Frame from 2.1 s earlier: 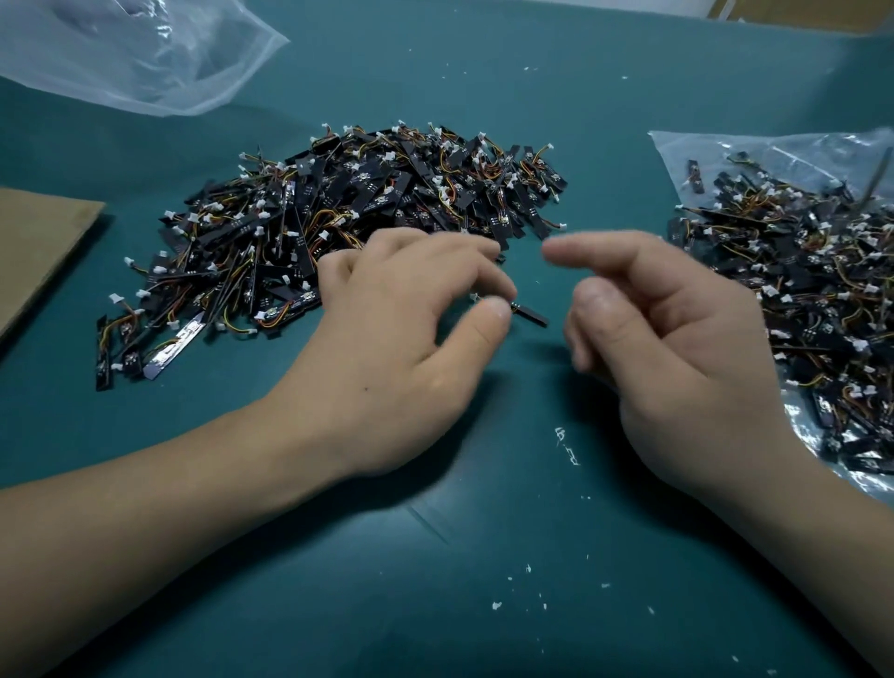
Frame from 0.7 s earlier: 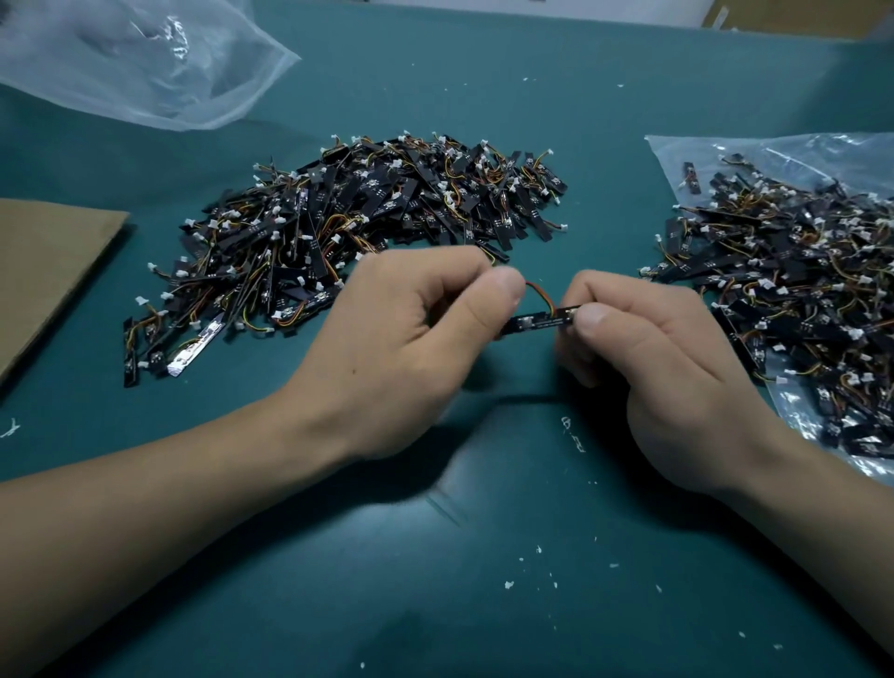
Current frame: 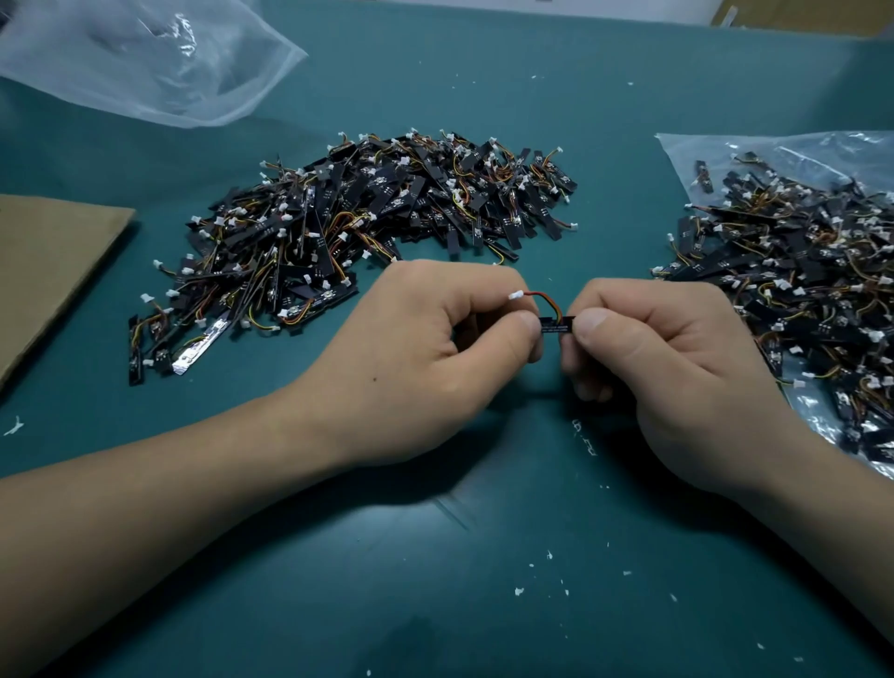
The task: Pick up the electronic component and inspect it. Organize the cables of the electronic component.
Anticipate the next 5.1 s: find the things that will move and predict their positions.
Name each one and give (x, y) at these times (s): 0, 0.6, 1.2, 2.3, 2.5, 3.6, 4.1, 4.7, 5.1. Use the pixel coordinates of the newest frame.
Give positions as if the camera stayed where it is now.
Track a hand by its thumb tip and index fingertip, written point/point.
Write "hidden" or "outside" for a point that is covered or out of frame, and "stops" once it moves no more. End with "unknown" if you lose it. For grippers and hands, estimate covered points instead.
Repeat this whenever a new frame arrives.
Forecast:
left hand: (521, 322)/(522, 364) (513, 314)/(515, 358) (512, 312)/(507, 356) (524, 314)/(515, 360) (528, 314)/(521, 362) (526, 310)/(521, 356) (526, 316)/(505, 366) (478, 327)/(508, 278) (516, 327)/(543, 298)
right hand: (576, 314)/(577, 372) (573, 309)/(563, 370) (569, 310)/(553, 359) (577, 312)/(553, 359) (582, 316)/(555, 362) (577, 323)/(581, 387) (572, 333)/(592, 397) (573, 297)/(545, 254) (563, 302)/(545, 247)

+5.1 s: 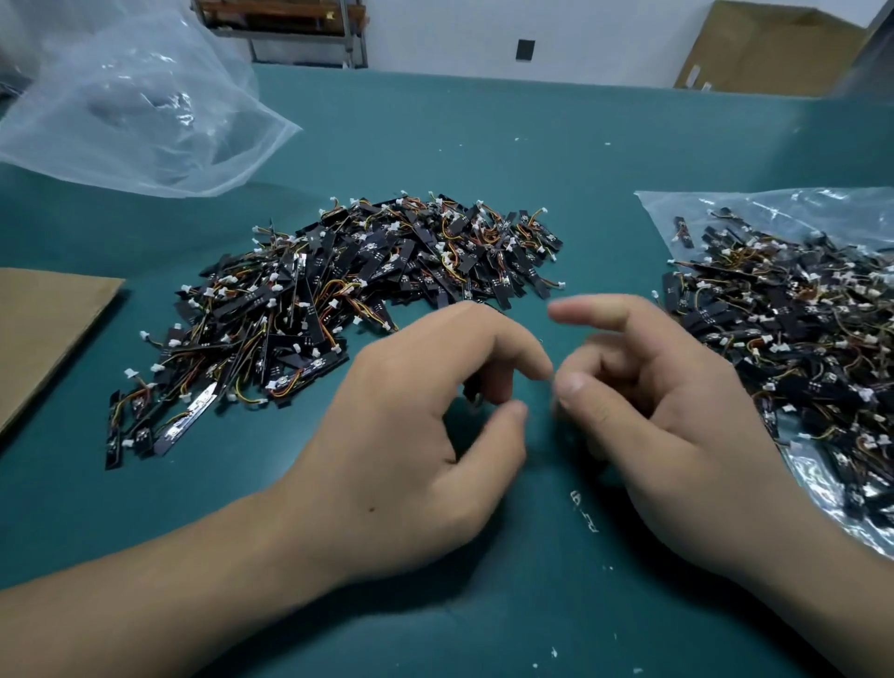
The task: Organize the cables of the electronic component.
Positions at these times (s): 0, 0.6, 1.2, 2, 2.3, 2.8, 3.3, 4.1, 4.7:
black circuit strip with wires and white plug: (476, 396) (531, 369) (540, 389) (540, 392) (539, 392) (539, 394) (539, 395) (536, 382) (543, 380)
left hand: (508, 400)/(535, 372) (525, 372)/(511, 392) (517, 379)/(514, 420) (520, 377)/(507, 424) (520, 377)/(511, 422) (518, 379)/(511, 422) (518, 377)/(511, 424) (513, 368)/(512, 412) (519, 365)/(522, 409)
right hand: (554, 374)/(534, 320) (568, 383)/(569, 399) (561, 388)/(548, 453) (561, 388)/(546, 456) (553, 392)/(558, 458) (560, 393)/(551, 456) (562, 393)/(552, 459) (554, 384)/(538, 442) (567, 387)/(552, 450)

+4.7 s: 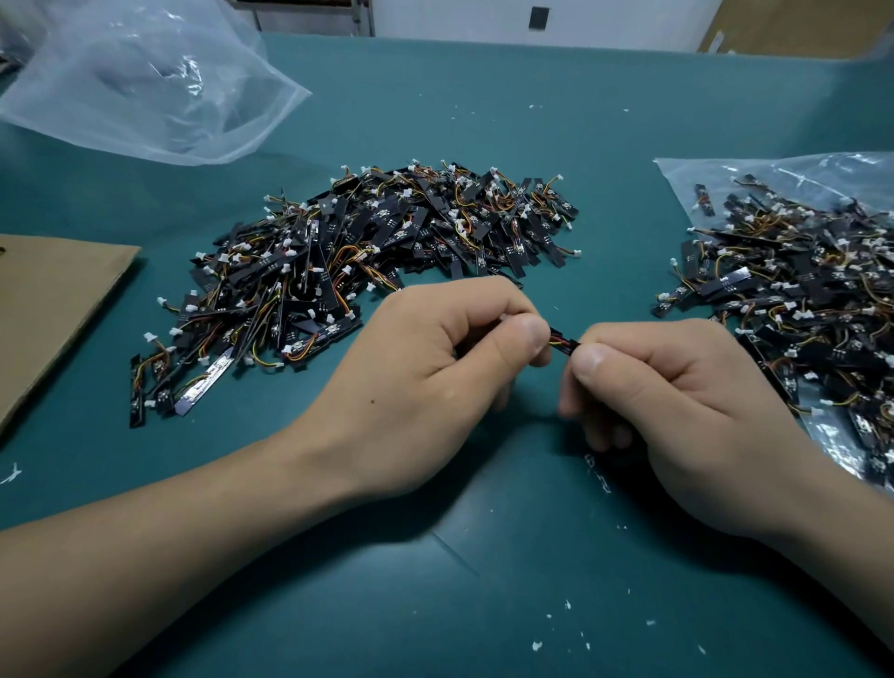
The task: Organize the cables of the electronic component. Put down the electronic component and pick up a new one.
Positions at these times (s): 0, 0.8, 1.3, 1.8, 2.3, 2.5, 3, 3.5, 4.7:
black circuit strip with wires and white plug: hidden hidden hidden hidden hidden (553, 328) (551, 326) (568, 348) (567, 324)
left hand: (536, 326)/(538, 371) (521, 373)/(501, 302) (515, 376)/(481, 321) (567, 413)/(574, 300) (527, 351)/(550, 351) (523, 337)/(545, 318) (536, 312)/(517, 324) (555, 328)/(551, 357) (554, 325)/(545, 334)
right hand: (585, 347)/(568, 412) (587, 327)/(554, 311) (556, 370)/(526, 382) (587, 339)/(573, 281) (533, 382)/(532, 377) (551, 357)/(547, 359) (571, 334)/(561, 382) (603, 346)/(595, 405) (584, 322)/(557, 356)

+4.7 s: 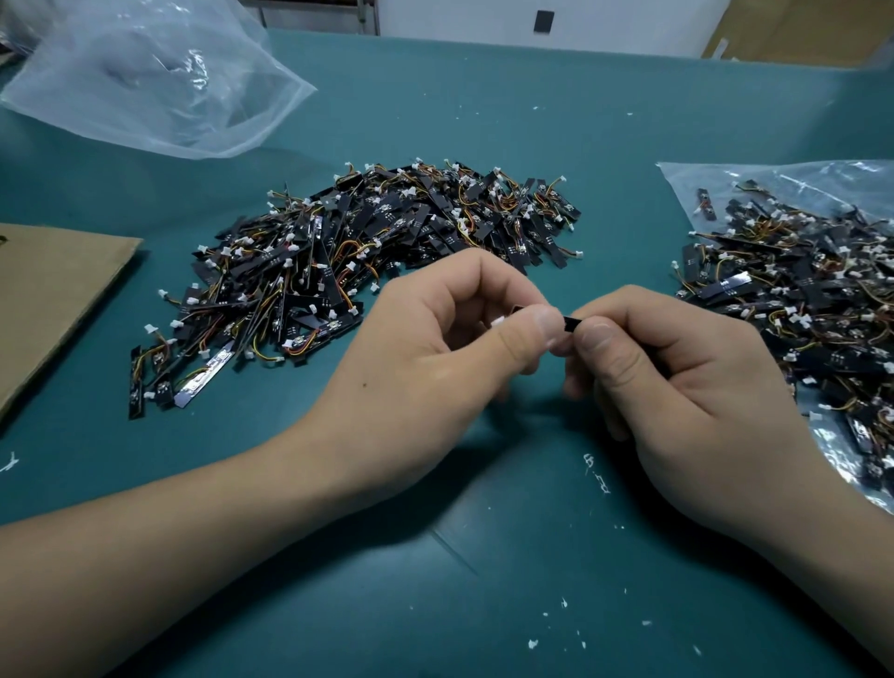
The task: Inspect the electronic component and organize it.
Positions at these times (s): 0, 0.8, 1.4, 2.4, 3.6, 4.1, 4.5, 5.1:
black circuit strip with wires and white plug: (568, 323) (559, 328) (564, 330) (568, 334) (567, 334) (575, 332) (567, 340) (570, 349)
left hand: (556, 323)/(546, 332) (548, 316)/(531, 343) (553, 323)/(540, 343) (553, 323)/(543, 345) (553, 324)/(539, 344) (557, 324)/(554, 320) (552, 327)/(545, 360) (553, 324)/(539, 361)
right hand: (586, 321)/(557, 355) (580, 330)/(564, 341) (588, 333)/(583, 352) (587, 334)/(582, 353) (587, 334)/(582, 347) (598, 323)/(589, 391) (594, 328)/(588, 389) (592, 338)/(591, 405)

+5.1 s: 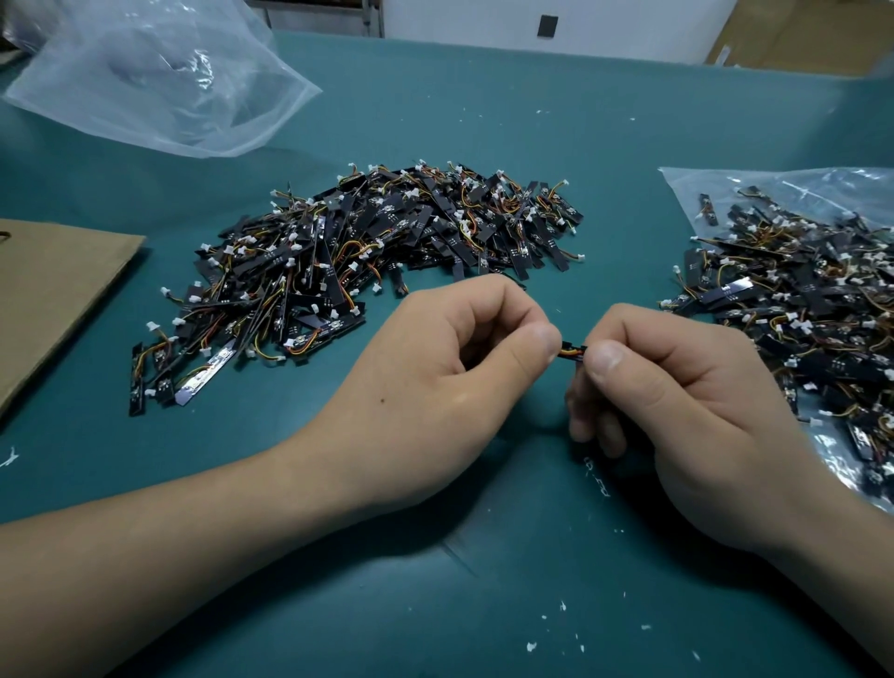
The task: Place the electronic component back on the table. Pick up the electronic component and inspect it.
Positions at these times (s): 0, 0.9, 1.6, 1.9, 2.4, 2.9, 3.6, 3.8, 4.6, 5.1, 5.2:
black circuit strip with wires and white plug: hidden hidden hidden hidden hidden (484, 356) hidden hidden (559, 365) (554, 368) (563, 346)
left hand: (555, 326)/(541, 363) (555, 330)/(546, 365) (539, 421)/(496, 368) (543, 421)/(502, 361) (544, 422)/(510, 359) (560, 466)/(587, 447) (519, 382)/(544, 369) (541, 359)/(558, 341) (553, 342)/(555, 367) (555, 319)/(535, 326) (534, 301)/(538, 367)
right hand: (594, 340)/(592, 407) (601, 358)/(608, 431) (636, 290)/(574, 338) (606, 315)/(559, 358) (598, 327)/(564, 366) (639, 303)/(610, 316) (520, 397)/(523, 372) (556, 352)/(572, 405) (579, 330)/(600, 410) (600, 326)/(596, 398) (612, 312)/(602, 386)

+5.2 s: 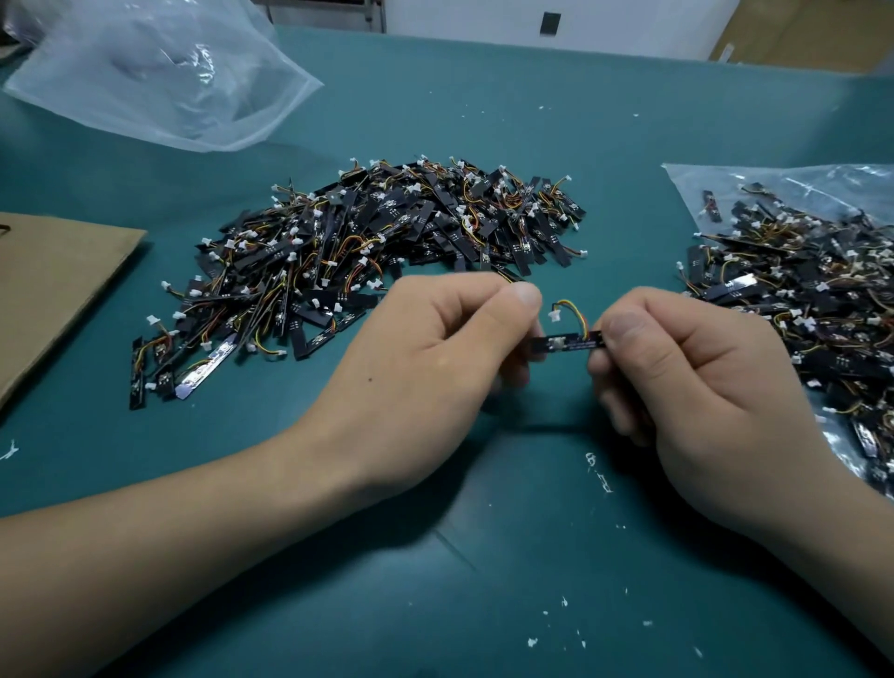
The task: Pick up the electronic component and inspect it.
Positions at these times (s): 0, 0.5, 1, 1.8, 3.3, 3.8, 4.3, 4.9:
black circuit strip with wires and white plug: (566, 341) (574, 344) (570, 342) (564, 345) (569, 348) (575, 356) (570, 362) hidden
left hand: (536, 295)/(540, 362) (557, 348)/(564, 397) (554, 345)/(556, 395) (540, 333)/(588, 316) (543, 342)/(531, 385) (557, 348)/(533, 393) (552, 352)/(527, 393) (552, 344)/(527, 389)
right hand: (615, 307)/(604, 382) (601, 334)/(586, 376) (602, 337)/(581, 381) (593, 339)/(581, 381) (600, 338)/(586, 385) (600, 345)/(585, 391) (594, 344)/(589, 405) (619, 307)/(576, 280)

